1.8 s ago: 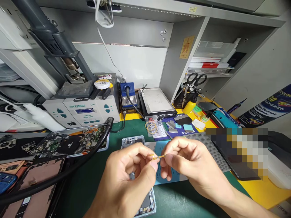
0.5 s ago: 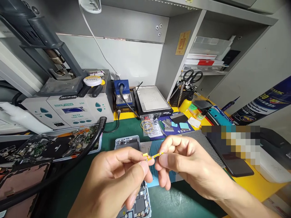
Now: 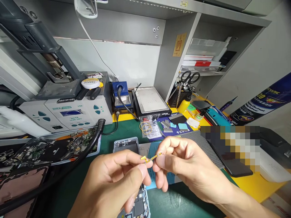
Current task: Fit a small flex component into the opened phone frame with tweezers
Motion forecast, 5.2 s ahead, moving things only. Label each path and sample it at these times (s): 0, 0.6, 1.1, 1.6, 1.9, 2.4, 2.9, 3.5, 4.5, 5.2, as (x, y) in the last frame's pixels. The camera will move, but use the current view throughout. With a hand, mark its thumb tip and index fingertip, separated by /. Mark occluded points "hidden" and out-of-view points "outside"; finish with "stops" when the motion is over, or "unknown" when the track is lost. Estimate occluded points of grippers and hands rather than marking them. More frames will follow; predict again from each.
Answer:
small yellow flex cable: (152, 158) (153, 158) (152, 158) (153, 158) (153, 157) (145, 149) (137, 141) (136, 141) (144, 153) (146, 156)
left hand: (147, 163)/(149, 179) (151, 163)/(153, 181) (147, 163)/(147, 183) (150, 164)/(149, 182) (151, 164)/(151, 181) (138, 154)/(137, 164) (134, 148)/(132, 152) (135, 144)/(136, 155) (141, 156)/(141, 172) (144, 160)/(145, 171)
right hand: (156, 158)/(158, 165) (155, 156)/(160, 165) (156, 155)/(159, 164) (156, 157)/(161, 165) (155, 156)/(159, 163) (155, 153)/(153, 154) (169, 156)/(168, 168) (153, 163)/(151, 160) (152, 154)/(153, 159) (149, 157)/(150, 161)

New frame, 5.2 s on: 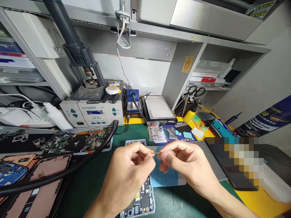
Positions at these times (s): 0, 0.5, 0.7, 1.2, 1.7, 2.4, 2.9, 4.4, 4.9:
small yellow flex cable: (156, 153) (161, 147) (159, 150) (158, 153) (158, 153) (158, 152) (157, 152) (156, 151) (161, 148)
left hand: (155, 156)/(155, 165) (155, 152)/(154, 150) (156, 153)/(152, 158) (155, 156)/(151, 160) (155, 157)/(151, 162) (153, 154)/(150, 159) (153, 153)/(150, 159) (151, 151)/(149, 158) (129, 141)/(129, 142)
right hand: (159, 154)/(159, 157) (165, 152)/(168, 156) (164, 152)/(166, 157) (162, 155)/(166, 160) (161, 154)/(164, 160) (161, 153)/(165, 159) (161, 153)/(164, 158) (162, 148)/(163, 157) (168, 147)/(168, 152)

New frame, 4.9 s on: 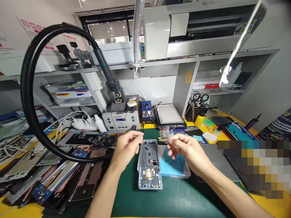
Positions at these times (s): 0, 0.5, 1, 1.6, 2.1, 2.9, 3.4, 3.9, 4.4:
small yellow flex cable: (164, 140) (161, 145) (166, 136) (176, 125) (161, 148) (159, 151) (158, 150) (160, 147) (160, 145)
opened light-blue phone frame: (150, 163) (150, 164) (152, 156) (165, 134) (163, 139) (161, 142) (161, 142) (162, 139) (162, 139)
left hand: (142, 136)/(143, 137) (150, 176)/(140, 169) (137, 154)/(138, 149) (150, 121)/(159, 123) (146, 123)/(158, 126) (146, 124)/(157, 126) (151, 127)/(157, 125) (154, 136)/(160, 127) (156, 143)/(161, 127)
right hand: (168, 139)/(169, 144) (163, 142)/(161, 144) (172, 134)/(167, 130) (181, 124)/(178, 129) (173, 152)/(166, 149) (171, 153)/(163, 152) (170, 152)/(163, 150) (171, 151)/(166, 149) (171, 150)/(167, 150)

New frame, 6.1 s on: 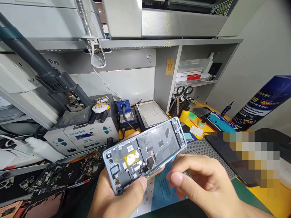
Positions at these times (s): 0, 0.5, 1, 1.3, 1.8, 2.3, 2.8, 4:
small yellow flex cable: hidden (156, 175) (155, 174) (154, 173) (154, 170) (154, 168) (154, 168) (156, 167)
right hand: (171, 174)/(173, 189) (164, 165)/(162, 192) (163, 164)/(162, 192) (163, 162)/(162, 192) (160, 159)/(162, 189) (161, 158)/(162, 185) (159, 157)/(164, 185) (161, 157)/(162, 179)

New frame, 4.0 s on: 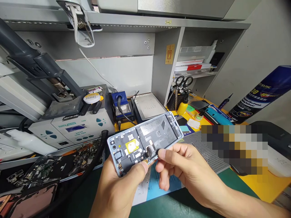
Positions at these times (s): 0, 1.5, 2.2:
small yellow flex cable: (152, 160) (145, 157) (141, 155)
opened light-blue phone frame: (145, 143) (139, 140) (137, 138)
left hand: (147, 154)/(144, 140) (137, 153)/(132, 131) (134, 152)/(128, 129)
right hand: (157, 149)/(158, 171) (162, 157)/(155, 173) (160, 158)/(145, 180)

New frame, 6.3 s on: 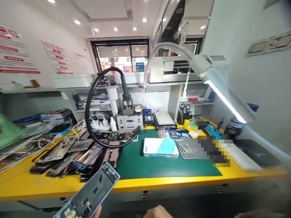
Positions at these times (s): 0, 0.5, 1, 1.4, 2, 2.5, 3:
opened light-blue phone frame: hidden (137, 152) (155, 125) (153, 127) (155, 127) (155, 130) (155, 130)
metal tweezers: (186, 149) (180, 148) (186, 149) (168, 140) (186, 134) (189, 143) (189, 143)

